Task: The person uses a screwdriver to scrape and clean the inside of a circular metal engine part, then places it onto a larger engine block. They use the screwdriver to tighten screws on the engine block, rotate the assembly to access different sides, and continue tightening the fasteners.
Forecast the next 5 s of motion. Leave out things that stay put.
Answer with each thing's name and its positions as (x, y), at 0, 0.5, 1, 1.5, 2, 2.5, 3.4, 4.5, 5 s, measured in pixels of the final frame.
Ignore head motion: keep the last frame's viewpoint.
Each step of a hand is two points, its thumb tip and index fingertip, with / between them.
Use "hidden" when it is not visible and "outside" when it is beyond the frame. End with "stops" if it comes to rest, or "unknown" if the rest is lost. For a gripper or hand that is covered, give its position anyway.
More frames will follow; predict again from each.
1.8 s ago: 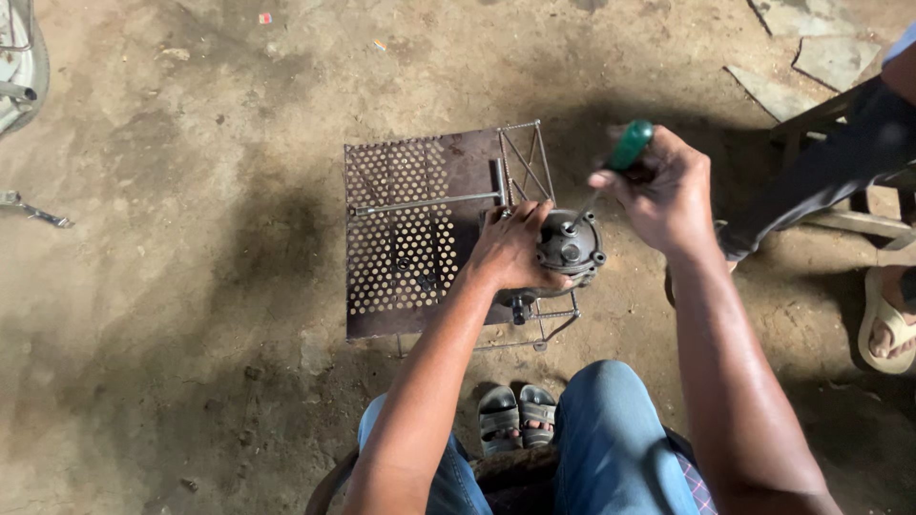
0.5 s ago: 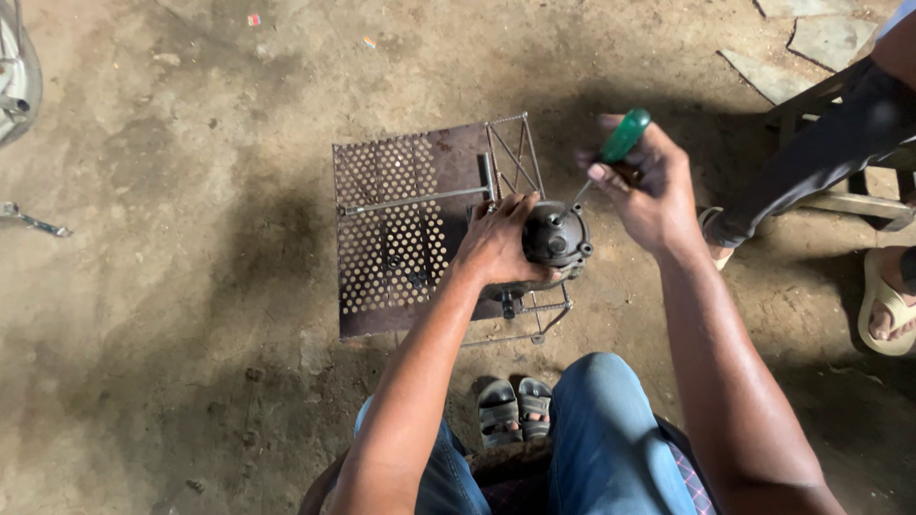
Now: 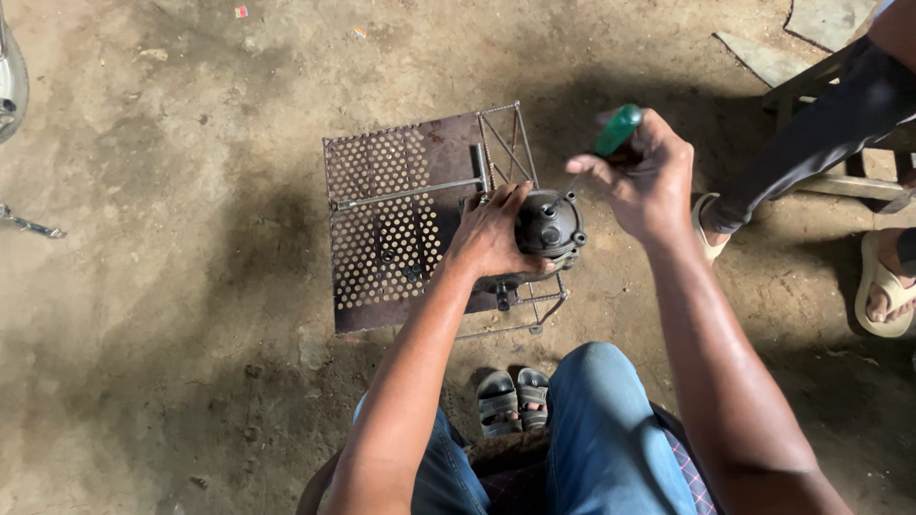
green-handled screwdriver: (595, 154) (611, 273) (616, 269) (650, 255) (553, 291) (504, 363) (510, 372) (538, 402) (584, 372)
round metal engine cover: (550, 225) (545, 227) (549, 196) (440, 272) (429, 292) (417, 293) (444, 306) (430, 299) (443, 306)
left hand: (545, 273)/(523, 182) (542, 276)/(536, 172) (552, 237)/(542, 143) (381, 254)/(465, 234) (398, 307)/(459, 250) (373, 293)/(440, 244) (411, 308)/(471, 261) (390, 303)/(454, 254) (405, 306)/(466, 252)
right hand: (568, 157)/(598, 124) (600, 247)/(615, 240) (595, 250)/(617, 239) (658, 250)/(665, 254) (552, 326)/(566, 300) (501, 369)/(490, 374) (504, 352)/(496, 374) (578, 402)/(480, 366) (539, 359)/(525, 332)

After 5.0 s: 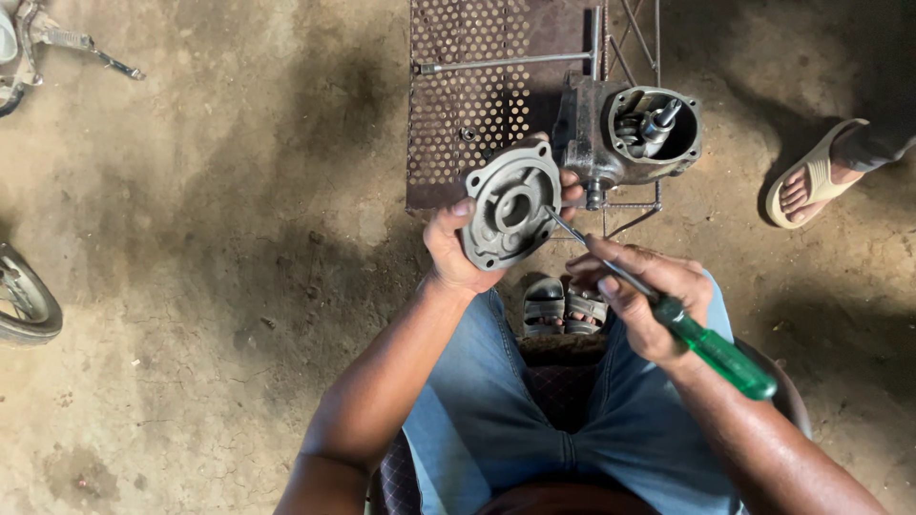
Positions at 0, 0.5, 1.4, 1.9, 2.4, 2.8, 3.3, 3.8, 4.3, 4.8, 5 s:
green-handled screwdriver: (661, 303) (623, 326) (660, 269) (613, 327) (658, 319) (641, 322) (622, 333) (616, 325) (622, 333) (650, 325) (679, 284)
round metal engine cover: (511, 207) (537, 226) (547, 231) (544, 226) (550, 240) (549, 242) (555, 239) (552, 234) (551, 239) (561, 241) (562, 242)
left hand: (465, 202)/(544, 144) (507, 232)/(575, 167) (508, 237)/(577, 165) (481, 201)/(580, 182) (498, 213)/(589, 198) (495, 208)/(588, 200) (502, 212)/(595, 203) (517, 224)/(581, 183) (518, 229)/(581, 194) (538, 249)/(579, 179) (538, 252)/(581, 179)
right hand: (609, 281)/(598, 248) (587, 279)/(579, 258) (600, 251)/(600, 262) (568, 287)/(564, 265) (595, 290)/(584, 269) (580, 290)/(572, 265) (573, 276)/(578, 253) (574, 266)/(581, 251) (568, 275)/(583, 257) (580, 266)/(618, 292) (585, 253)/(603, 280)

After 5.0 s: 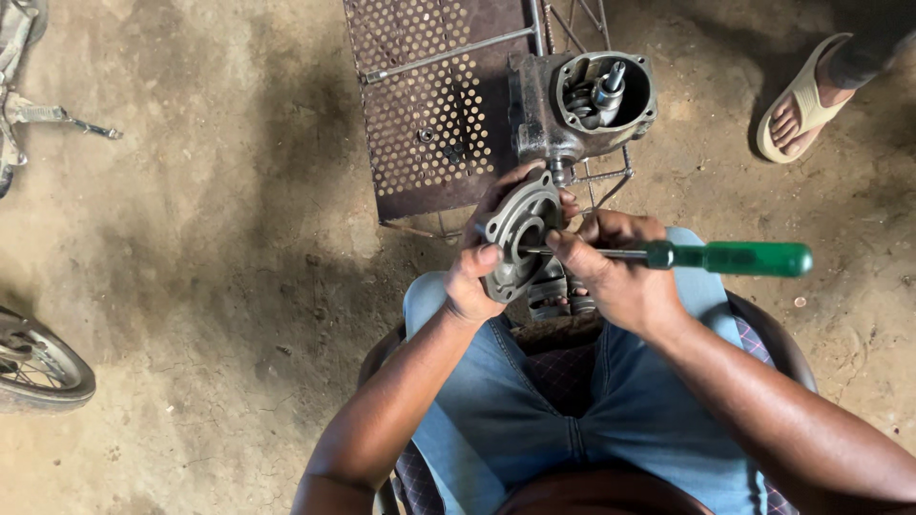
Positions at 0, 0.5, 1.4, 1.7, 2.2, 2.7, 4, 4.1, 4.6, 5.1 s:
green-handled screwdriver: (658, 255) (638, 302) (622, 317) (629, 314) (630, 314) (632, 298) (620, 310) (621, 309) (648, 293) (731, 246)
left hand: (494, 253)/(535, 166) (469, 224)/(560, 187) (470, 213)/(531, 203) (475, 216)/(535, 209) (478, 214)/(539, 205) (487, 225)/(550, 185) (456, 221)/(539, 173) (458, 222)/(541, 174) (474, 225)/(531, 207) (450, 219)/(504, 199)
right hand: (557, 239)/(580, 263) (553, 250)/(567, 246) (563, 266)/(547, 255) (556, 278)/(541, 266) (557, 275)/(542, 263) (551, 260)/(556, 246) (545, 256)/(550, 246) (544, 253)/(552, 247) (551, 269)/(547, 255) (625, 212)/(623, 200)

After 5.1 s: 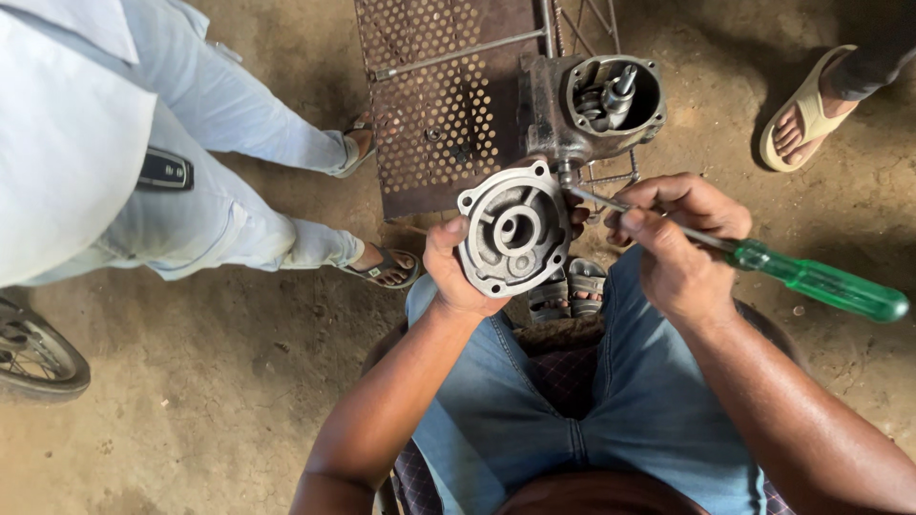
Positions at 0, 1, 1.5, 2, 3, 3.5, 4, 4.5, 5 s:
green-handled screwdriver: (743, 252) (666, 285) (677, 279) (618, 320) (599, 341) (591, 349) (594, 335) (598, 322) (605, 317)
round metal engine cover: (514, 230) (498, 219) (496, 223) (496, 223) (497, 221) (500, 220) (508, 225) (507, 220) (521, 228)
left hand: (457, 217)/(512, 198) (447, 222)/(515, 159) (452, 237)/(508, 150) (474, 257)/(493, 152) (483, 252)/(488, 152) (487, 249)/(491, 150) (488, 251)/(501, 152) (468, 230)/(515, 157) (480, 219)/(537, 169)
right hand: (636, 215)/(634, 203) (574, 238)/(582, 231) (585, 239)/(588, 235) (563, 260)/(567, 251) (546, 287)/(543, 272) (547, 292)/(541, 278) (556, 278)/(548, 262) (560, 265)/(554, 247) (564, 267)/(558, 235)

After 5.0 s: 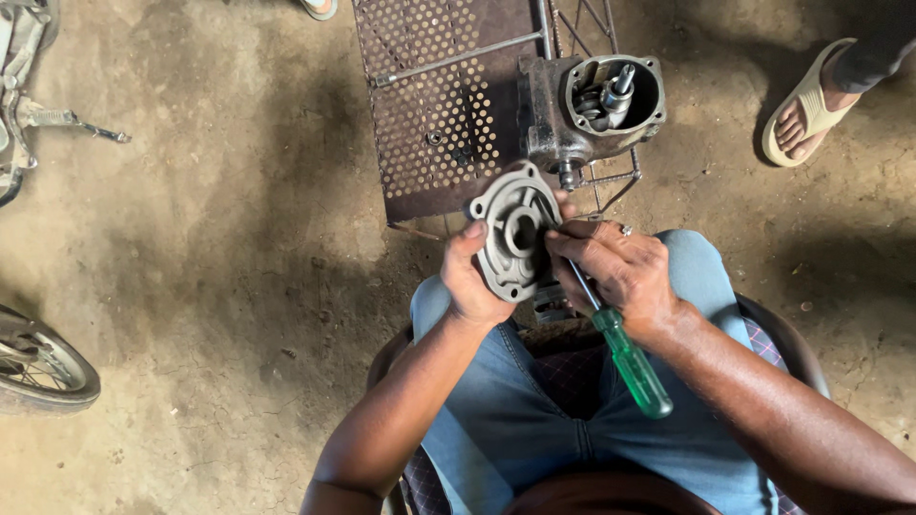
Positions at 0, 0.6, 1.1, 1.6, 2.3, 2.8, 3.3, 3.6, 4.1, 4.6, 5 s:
green-handled screwdriver: (604, 316) (701, 209) (702, 209) (733, 210) (714, 223) (720, 227) (717, 241) (710, 268) (678, 321) (683, 314) (644, 358)
round metal engine cover: (517, 232) (524, 238) (534, 254) (533, 257) (537, 258) (536, 257) (535, 253) (532, 257) (528, 259) (534, 257) (524, 246)
left hand: (475, 224)/(531, 174) (509, 272)/(538, 169) (512, 260)/(557, 185) (500, 256)/(555, 184) (505, 253)/(567, 180) (512, 257)/(563, 180) (520, 236)/(555, 180) (534, 232)/(557, 181) (521, 214)/(543, 176) (526, 221)/(553, 183) (503, 203)/(535, 171)
right hand: (562, 268)/(553, 237) (612, 211)/(604, 200) (607, 220)/(606, 203) (622, 207)/(631, 198) (598, 222)/(606, 209) (596, 220)/(605, 208) (589, 233)/(598, 226) (584, 238)/(598, 238) (559, 279)/(571, 268) (570, 258)/(580, 250) (543, 296)/(548, 291)

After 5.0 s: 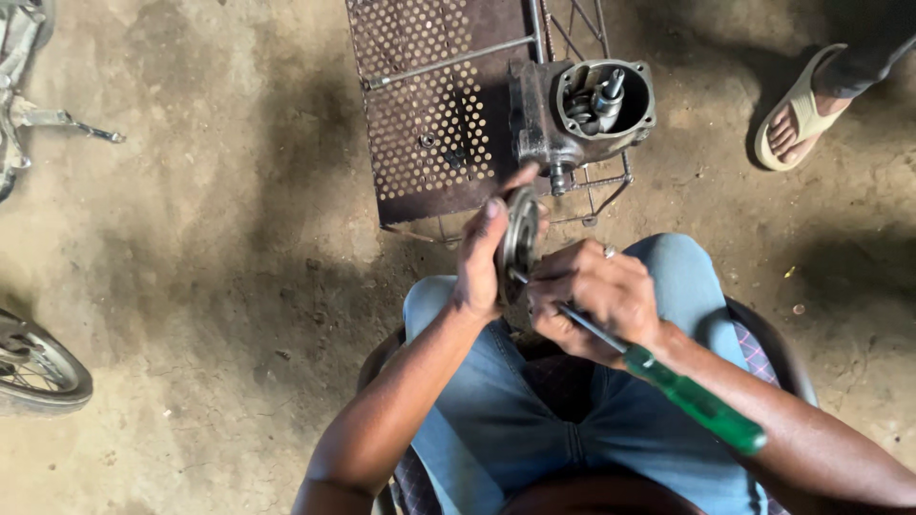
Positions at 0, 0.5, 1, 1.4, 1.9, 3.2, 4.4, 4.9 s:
green-handled screwdriver: (634, 358) (631, 340) (670, 331) (711, 270) (684, 329) (707, 285) (691, 284) (701, 285)
round metal engine cover: (517, 245) (507, 237) (523, 238) (529, 259) (523, 250) (524, 260) (498, 247) (524, 260)
left hand: (496, 202)/(528, 169) (468, 195)/(514, 160) (517, 218)/(532, 172) (537, 261)/(560, 188) (534, 226)/(539, 179) (475, 231)/(537, 192) (416, 206)/(530, 189) (470, 208)/(542, 194)
right hand: (535, 295)/(540, 290) (534, 300)/(538, 289) (555, 287)/(567, 281) (591, 225)/(601, 227) (565, 269)/(581, 265) (585, 244)/(590, 231) (575, 234)/(581, 225) (576, 239)/(582, 228)

